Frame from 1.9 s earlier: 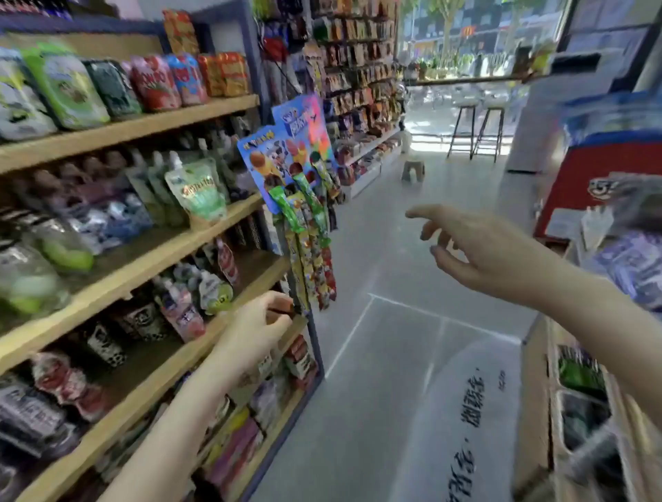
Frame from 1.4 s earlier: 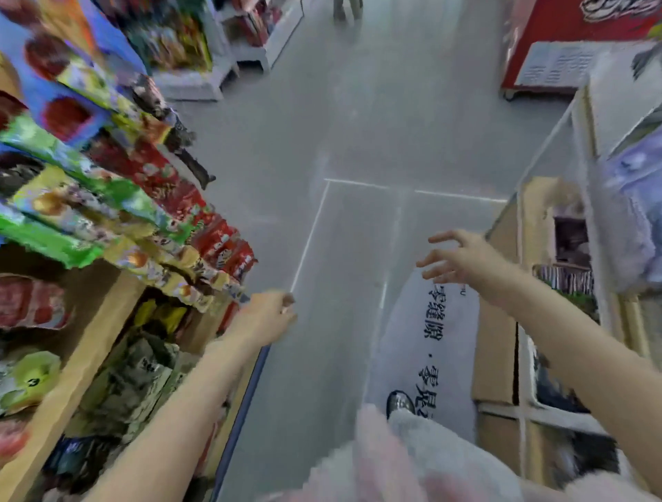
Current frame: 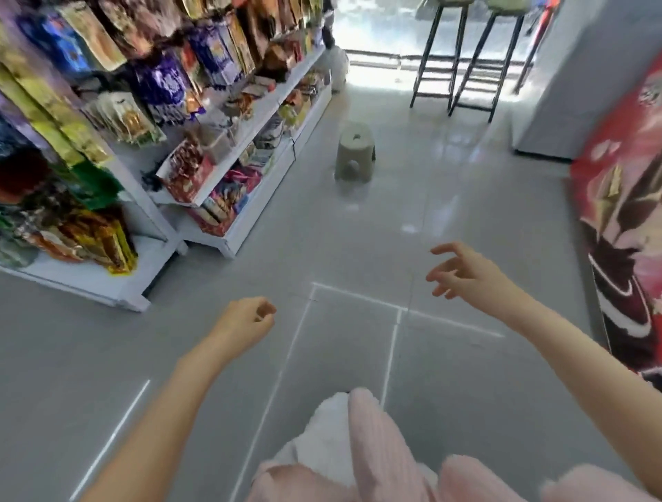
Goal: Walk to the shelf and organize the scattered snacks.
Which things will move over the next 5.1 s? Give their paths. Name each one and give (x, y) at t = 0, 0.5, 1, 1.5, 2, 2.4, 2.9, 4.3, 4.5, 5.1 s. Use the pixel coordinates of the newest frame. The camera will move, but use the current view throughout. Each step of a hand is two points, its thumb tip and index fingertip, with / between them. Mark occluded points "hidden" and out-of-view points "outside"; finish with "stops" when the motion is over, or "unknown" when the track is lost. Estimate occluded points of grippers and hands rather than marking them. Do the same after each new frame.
gold wrapped chocolate: hidden hidden hidden hidden hidden hidden hidden (252, 96) (259, 89) (266, 81)
left hand: (270, 312)/(275, 307) (278, 108)/(281, 113) (264, 47)/(265, 52) (256, 18)/(258, 25) (262, 16)/(263, 21) (277, 44)/(275, 46) (288, 89)/(284, 86) (253, 96)/(250, 94) (259, 89)/(257, 86) (266, 82)/(265, 76)
right hand: (432, 272)/(427, 252) (371, 78)/(369, 73) (322, 23)/(319, 17) (299, 4)/(298, 4) (292, 6)/(290, 7) (296, 36)/(292, 38) (299, 78)/(292, 73) (258, 76)/(254, 74) (267, 70)/(263, 67) (265, 76)/(259, 73)

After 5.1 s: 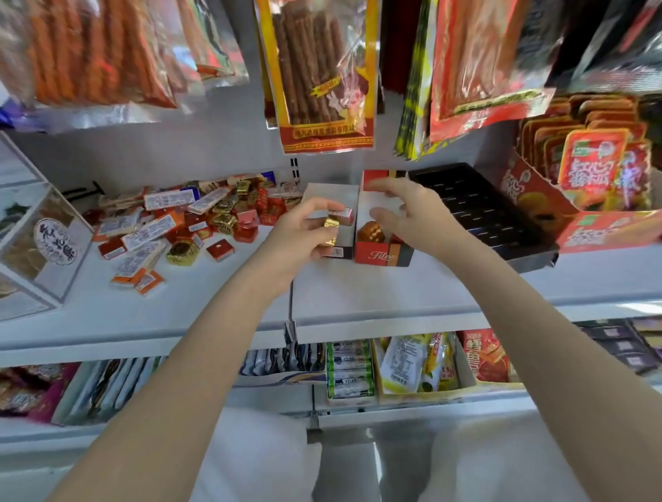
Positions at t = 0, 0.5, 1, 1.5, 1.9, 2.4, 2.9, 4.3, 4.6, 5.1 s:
shallow white box with dark brown front: (330, 215) (330, 215) (330, 215) (324, 232) (329, 237) (326, 232) stops
pink wrapped square chocolate: (342, 215) (404, 201) (424, 202) (313, 237) stops
gold wrapped chocolate: (330, 230) (342, 218) (377, 241) (377, 241) (377, 241) (377, 241) (377, 241) (377, 241) (377, 241) hidden
red and gold wrapped chocolates: (372, 232) (393, 242) stops
flat red square chocolate: (220, 249) (220, 249) (220, 249) (220, 249) (220, 249) (220, 249) (221, 250) (343, 238) stops
orange and white snack bar: (139, 263) (139, 263) (139, 263) (139, 263) (139, 263) (139, 263) (155, 257) (186, 265) (200, 269) (252, 267)
handful of gold wrapped chocolates: hidden hidden hidden hidden hidden hidden hidden (215, 227) (243, 238) (376, 213)
left hand: (338, 231)/(348, 210) (349, 222)/(353, 193) (371, 227)/(369, 186) (283, 262)/(295, 250) (306, 263)/(302, 264) (203, 263)/(198, 228) (163, 280)/(154, 254) (182, 285)/(164, 261) (189, 287)/(181, 260) (242, 289)/(246, 254)
right hand: (370, 208)/(362, 181) (412, 192)/(405, 180) (430, 197)/(429, 189) (329, 214)/(325, 215) (360, 251)/(364, 250) (263, 243)/(245, 220) (233, 259)/(200, 237) (230, 245)/(203, 204) (245, 244)/(236, 225) (378, 217)/(371, 205)

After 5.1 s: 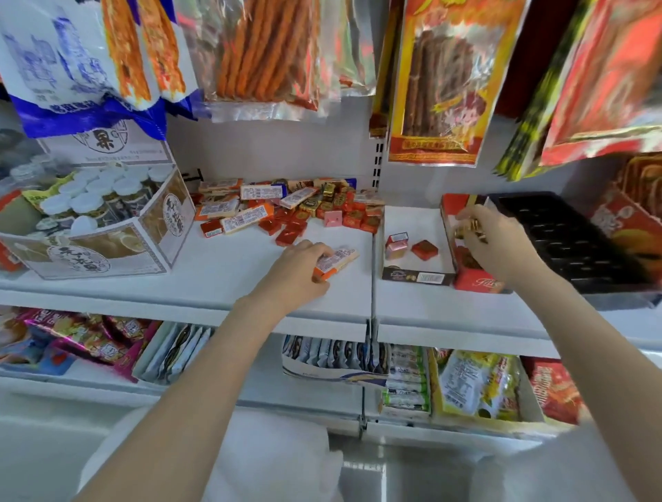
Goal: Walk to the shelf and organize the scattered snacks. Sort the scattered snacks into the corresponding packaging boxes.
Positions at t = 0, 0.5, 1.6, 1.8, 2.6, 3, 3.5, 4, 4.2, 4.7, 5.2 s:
black plastic tray: (569, 248) (569, 248) (569, 248) (569, 248) (569, 248) (543, 241) (559, 262) stops
orange and white snack bar: (335, 263) (330, 263) (322, 204) (367, 207) (596, 220) (544, 232) (565, 247) (573, 239) (562, 242) (539, 232) (542, 230)
orange and white snack bar: hidden (300, 270) (251, 245) (252, 241) (470, 218) (540, 235) (552, 247) (552, 251) (530, 249) (556, 256) (559, 256)
handful of gold wrapped chocolates: (469, 228) (477, 253) stops
brown and orange snack bar: (297, 197) (297, 197) (303, 225) (293, 219) (565, 238) (564, 240) (563, 243) (567, 239) (564, 242) (583, 228) (588, 231)
left hand: (329, 281)/(334, 250) (310, 278)/(314, 250) (263, 248)/(246, 260) (266, 243)/(249, 258) (469, 225)/(459, 206) (538, 239)/(527, 210) (543, 240)/(544, 227) (541, 240)/(547, 229) (525, 237)/(531, 231) (550, 236)/(554, 220) (514, 228)/(518, 209)
right hand: (468, 232)/(460, 220) (342, 258)/(321, 242) (316, 207)/(320, 198) (297, 227)/(305, 210) (595, 227)/(598, 212) (568, 223)/(585, 202) (589, 262)/(573, 239) (569, 256)/(577, 237) (567, 261)/(569, 239) (582, 234)/(568, 214) (588, 233)/(570, 206)

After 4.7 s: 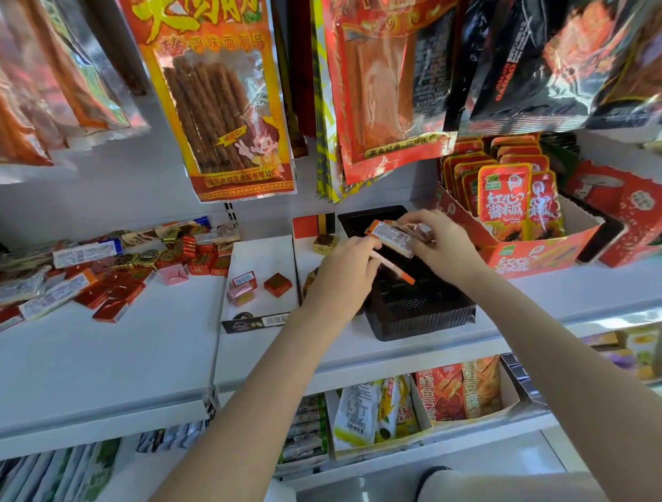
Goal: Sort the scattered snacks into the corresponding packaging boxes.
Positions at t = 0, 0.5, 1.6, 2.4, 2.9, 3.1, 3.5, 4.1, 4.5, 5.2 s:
red wrapped chocolates: hidden hidden (161, 288) (204, 276) (305, 239) (338, 245) (346, 281) hidden hidden hidden
red and gold chunky chocolate: hidden hidden (105, 301) (144, 299) (174, 292) (223, 284) (312, 268) (331, 271) (343, 273) (343, 273)
red square chocolate: hidden hidden hidden hidden (97, 322) (97, 322) (97, 322) (97, 322) (97, 322) (118, 329)
left hand: (378, 251)/(383, 233) (346, 249)/(349, 228) (111, 322)/(117, 296) (149, 309)/(139, 282) (176, 303)/(170, 266) (224, 292)/(221, 258) (311, 276)/(313, 247) (224, 286)/(222, 254) (168, 315)/(177, 282) (128, 337)/(135, 312)
right hand: (415, 238)/(400, 221) (412, 240)/(394, 216) (158, 299)/(149, 276) (190, 287)/(208, 264) (281, 249)/(290, 236) (320, 261)/(328, 234) (349, 256)/(336, 253) (329, 248)/(306, 241) (210, 285)/(183, 267) (237, 267)/(229, 253)

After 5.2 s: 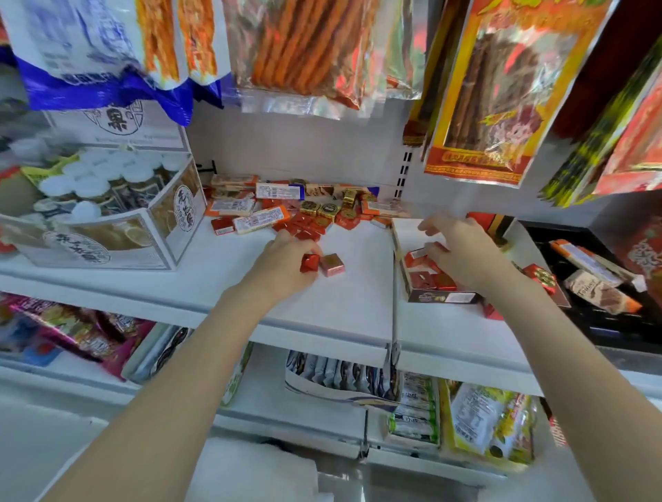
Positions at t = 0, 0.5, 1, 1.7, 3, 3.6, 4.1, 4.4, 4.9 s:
pink and brown square chocolate: (332, 265) (332, 266) (282, 264) hidden hidden hidden hidden hidden hidden
handful of red square chocolates: (303, 229) (303, 229) (337, 246) (439, 227) (431, 248) (431, 248) (431, 248) (431, 248) hidden
red square chocolate: (309, 263) (314, 264) (318, 265) (315, 261) (302, 268) (311, 261) (371, 260) (408, 257) (441, 265)
gold and red wrapped chocolates: hidden hidden (334, 213) (334, 213) (334, 213) (356, 250) (497, 233) (500, 233) hidden
left hand: (320, 272)/(326, 253) (333, 278)/(345, 249) (299, 266)/(287, 257) (320, 258)/(320, 240) (306, 278)/(302, 255) (320, 277)/(316, 261) (380, 278)/(386, 250) (414, 273)/(426, 247) (433, 267)/(440, 220)
right hand: (426, 242)/(418, 226) (329, 249)/(298, 209) (337, 267)/(317, 240) (432, 232)/(422, 208) (353, 236)/(337, 206) (354, 262)/(340, 238) (505, 244)/(495, 217) (511, 246)/(497, 211) (505, 248)/(471, 225)

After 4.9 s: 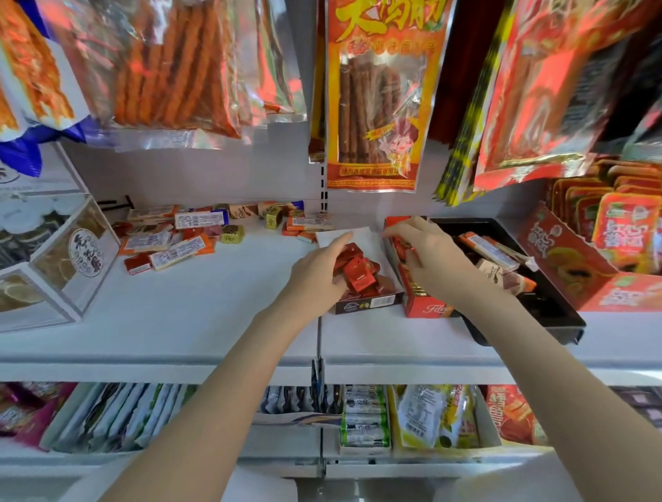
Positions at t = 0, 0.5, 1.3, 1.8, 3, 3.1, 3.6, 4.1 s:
small red square chocolate: hidden hidden (260, 254) (270, 256) (321, 259) (359, 257) (419, 258) (416, 259)
brown and white snack bars: (309, 221) (309, 221) (305, 230) (302, 235) (429, 239) (482, 237) (528, 255) (532, 242)
left hand: (350, 277)/(352, 231) (250, 279)/(257, 253) (212, 283)/(215, 263) (263, 266)/(274, 242) (333, 263)/(326, 246) (371, 261)/(368, 245) (429, 259)/(426, 243) (427, 264)/(421, 239)
right hand: (411, 250)/(380, 232) (326, 237)/(304, 218) (277, 246)/(267, 235) (298, 233)/(304, 228) (436, 243)/(457, 264) (486, 242)/(509, 268) (538, 224)/(530, 209) (507, 238)/(502, 234)

